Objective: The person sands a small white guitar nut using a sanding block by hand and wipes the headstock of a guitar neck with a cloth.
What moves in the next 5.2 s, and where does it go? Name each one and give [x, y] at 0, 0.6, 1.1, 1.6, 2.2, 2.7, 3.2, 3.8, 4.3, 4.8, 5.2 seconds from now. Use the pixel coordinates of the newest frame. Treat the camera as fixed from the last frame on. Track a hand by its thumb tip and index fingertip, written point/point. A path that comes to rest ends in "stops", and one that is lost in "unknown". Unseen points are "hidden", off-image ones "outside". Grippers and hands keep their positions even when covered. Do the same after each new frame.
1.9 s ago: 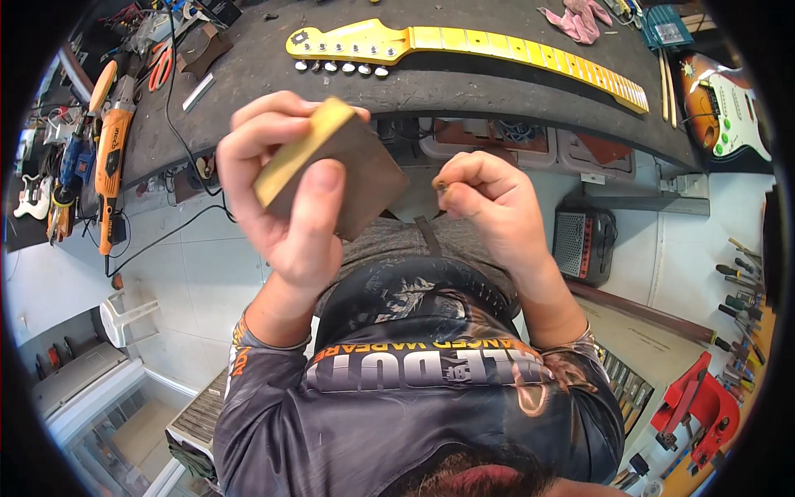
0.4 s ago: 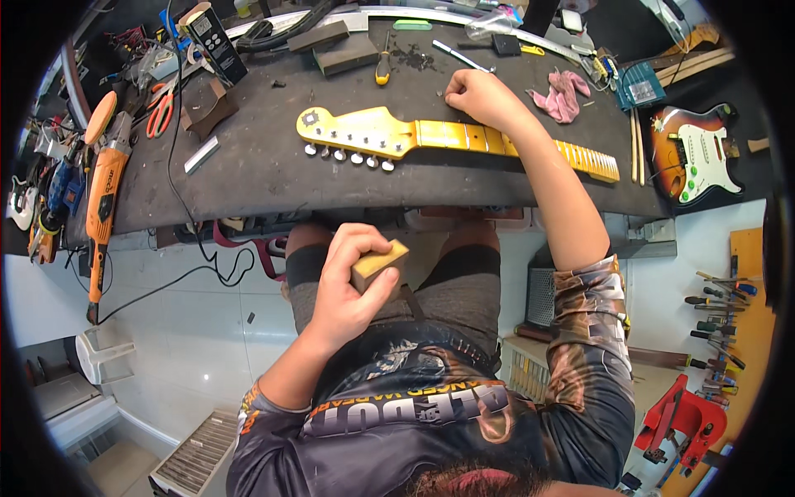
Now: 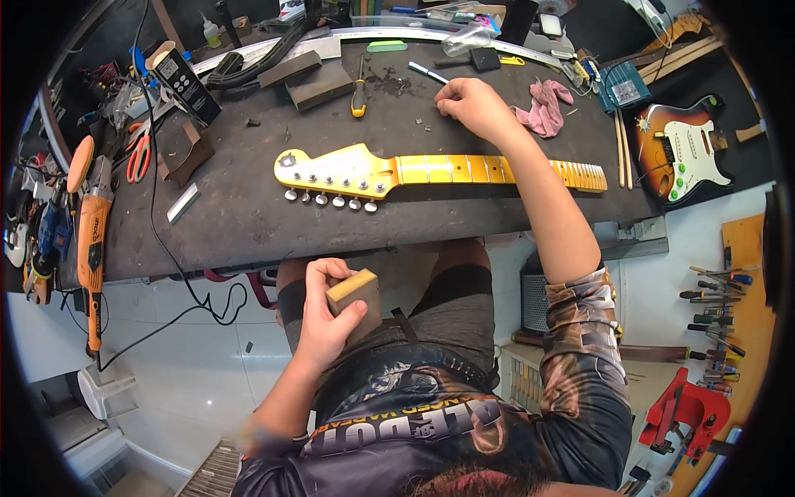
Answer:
yellow and brown sanding block: [355, 304] [365, 303] [381, 289] [385, 297] [400, 314] [418, 322] [416, 324] [409, 332] stops
small metal string guide: hidden hidden [401, 289] [414, 306] [478, 306] [450, 314] [438, 313] hidden hidden hidden hidden
left hand: [365, 303]/[345, 271] [367, 288]/[357, 264] [402, 291]/[387, 267] [416, 308]/[380, 272] [403, 314]/[373, 268] [425, 327]/[413, 285] [421, 323]/[416, 306] [416, 331]/[401, 325] [418, 332]/[402, 327] [422, 336]/[402, 330] [414, 338]/[389, 335]
right hand: [441, 104]/[438, 100] [427, 108]/[431, 109] [408, 297]/[408, 289] [417, 313]/[413, 304] [491, 305]/[469, 307] [449, 314]/[448, 302] [435, 313]/[441, 304] [432, 316]/[439, 307] stops

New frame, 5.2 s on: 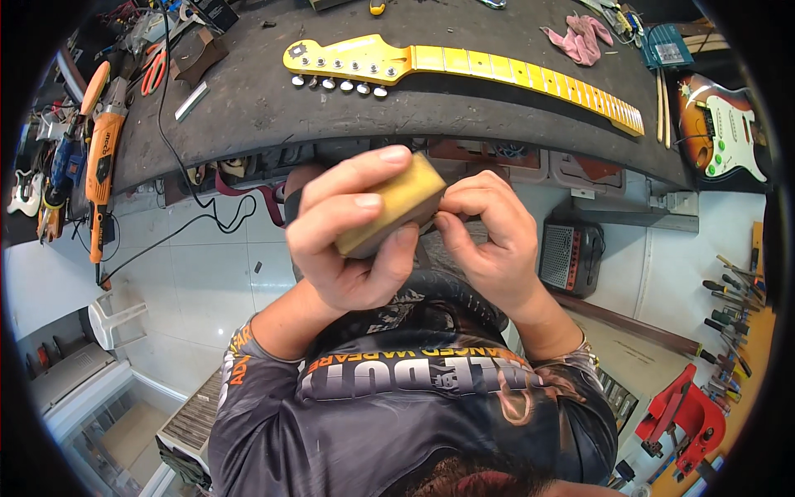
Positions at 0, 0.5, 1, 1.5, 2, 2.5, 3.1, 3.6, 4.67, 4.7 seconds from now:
yellow and brown sanding block: [394, 205] [360, 176] [404, 184] [398, 179] [421, 170] [420, 178] [409, 180] [404, 183] [420, 190] [420, 188]
small metal string guide: hidden [495, 198] [453, 199] [469, 195] [465, 205] [461, 205] [449, 200] [444, 196] hidden hidden
left hand: [404, 217]/[363, 188] [367, 173]/[326, 110] [416, 195]/[391, 135] [414, 196]/[428, 171] [449, 204]/[457, 189] [450, 212]/[456, 194] [440, 212]/[441, 194] [433, 209]/[435, 195] [420, 212]/[431, 196] [417, 211]/[428, 193]
right hand: [435, 212]/[441, 201] [505, 194]/[487, 203] [461, 201]/[453, 193] [479, 194]/[468, 188] [482, 189]/[459, 203] [475, 185]/[456, 200] [459, 197]/[454, 194] [442, 208]/[448, 193] [430, 214]/[436, 203] [429, 216]/[435, 204]

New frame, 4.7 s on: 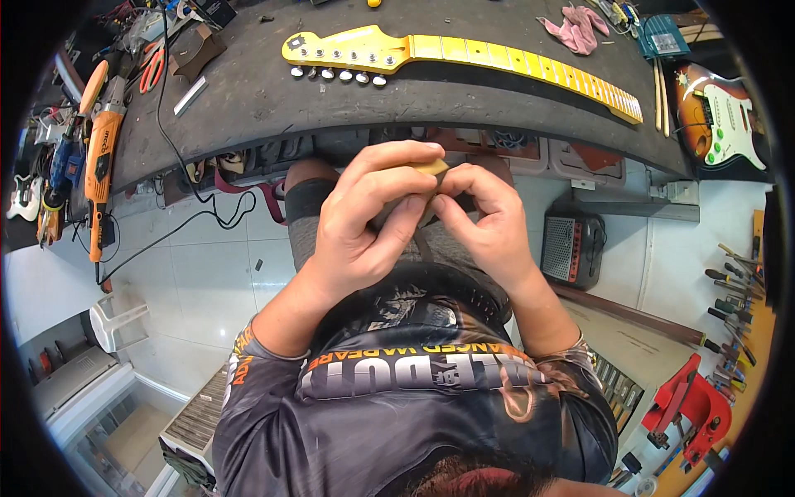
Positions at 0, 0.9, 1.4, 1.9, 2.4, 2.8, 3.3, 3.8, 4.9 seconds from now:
yellow and brown sanding block: [422, 174] [248, 75] [260, 45] [269, 28] [251, 11] [242, 23] stops
left hand: [420, 194]/[431, 174] [252, 54]/[230, 28] outside [286, 14]/outside outside outside outside outside outside
right hand: [432, 201]/[437, 190] [506, 94]/[500, 104] [466, 22]/[469, 21] [478, 16]/[478, 16] [469, 22]/[468, 19] [493, 3]/outside outside outside [491, 12]/[491, 10]

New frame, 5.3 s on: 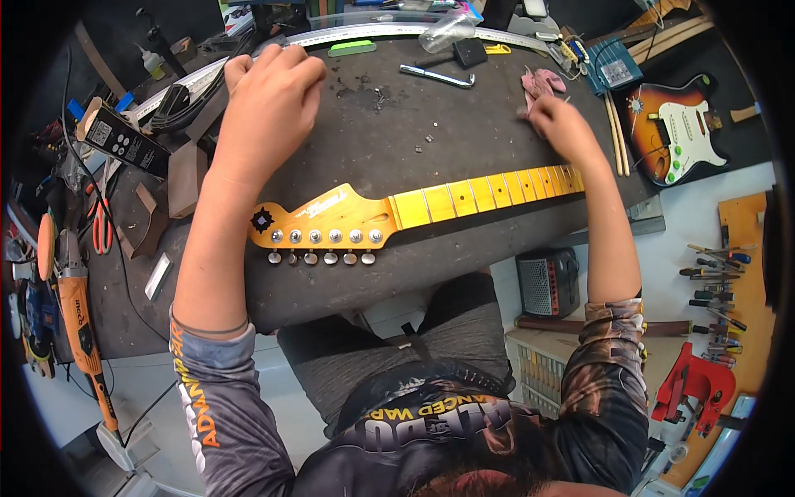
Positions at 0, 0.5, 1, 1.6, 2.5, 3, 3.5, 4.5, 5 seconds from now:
pink cloth: [539, 92] [662, 104] [570, 380] [385, 426] [440, 390] [457, 402] [449, 405] [434, 392] [441, 392]
left hand: [310, 78]/[312, 75] [277, 89]/[273, 81] [552, 322]/[553, 308] [322, 366]/[341, 331] [419, 338]/[423, 326] [424, 339]/[433, 331] [419, 342]/[431, 332] [412, 338]/[420, 319] [428, 344]/[433, 329]
right hand: [533, 105]/[538, 109] [690, 94]/[679, 83] [574, 312]/[574, 300] [431, 106]/[428, 104] [429, 328]/[421, 321] [447, 324]/[433, 321] [438, 333]/[440, 329] [428, 343]/[429, 340] [436, 338]/[435, 334]

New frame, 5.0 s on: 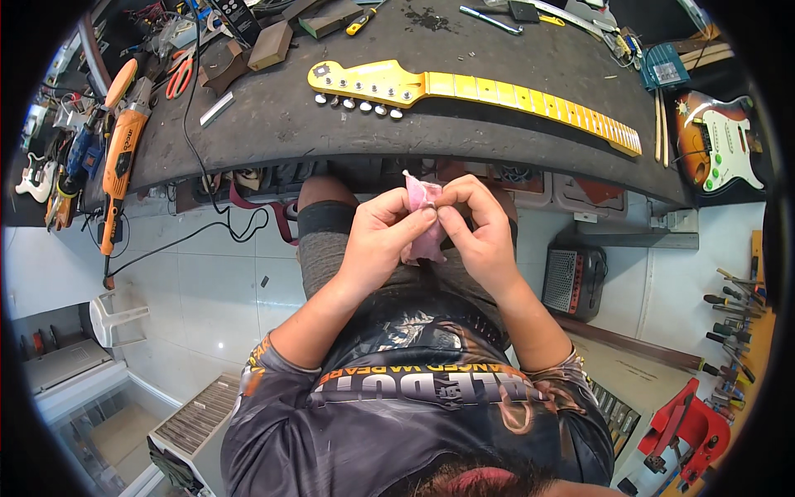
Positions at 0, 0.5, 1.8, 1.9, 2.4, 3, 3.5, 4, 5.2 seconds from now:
pink cloth: [422, 219] [417, 193] [323, 140] [322, 141] [304, 145] [313, 148] [410, 212] [447, 233] [428, 236]
left hand: [428, 207]/[438, 199] [421, 202]/[424, 193] [307, 124]/[307, 117] [306, 125]/[306, 119] [276, 134]/[285, 130] [279, 133]/[300, 109] [408, 196]/[417, 190] [449, 212]/[456, 209] [434, 218]/[441, 220]
right hand: [439, 209]/[438, 203] [431, 193]/[434, 186] [401, 75]/[403, 71] [406, 70]/[406, 65] [452, 16]/[457, 13] [408, 55]/[405, 49] [424, 207]/[424, 198] [458, 230]/[461, 220] [447, 231]/[449, 220]

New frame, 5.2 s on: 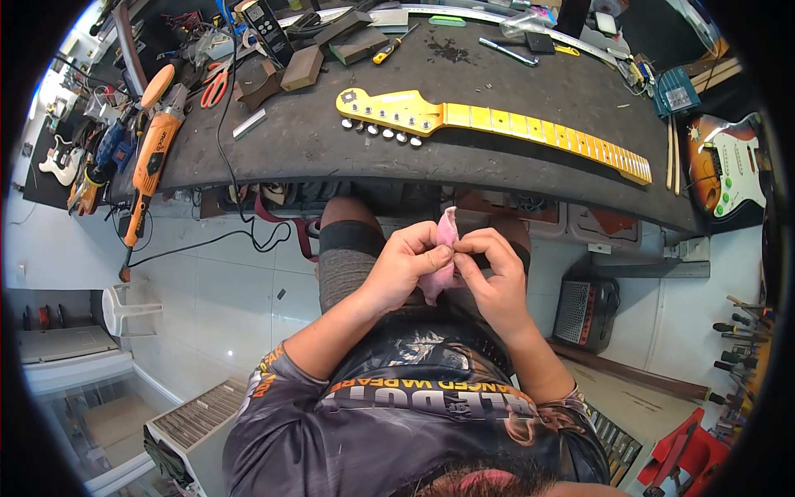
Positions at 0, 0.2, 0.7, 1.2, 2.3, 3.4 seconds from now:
right hand: [459, 253]/[461, 243] [458, 255]/[461, 245] [464, 251]/[466, 241] [463, 249]/[467, 242] [476, 237]/[468, 229] [467, 244]/[469, 238]

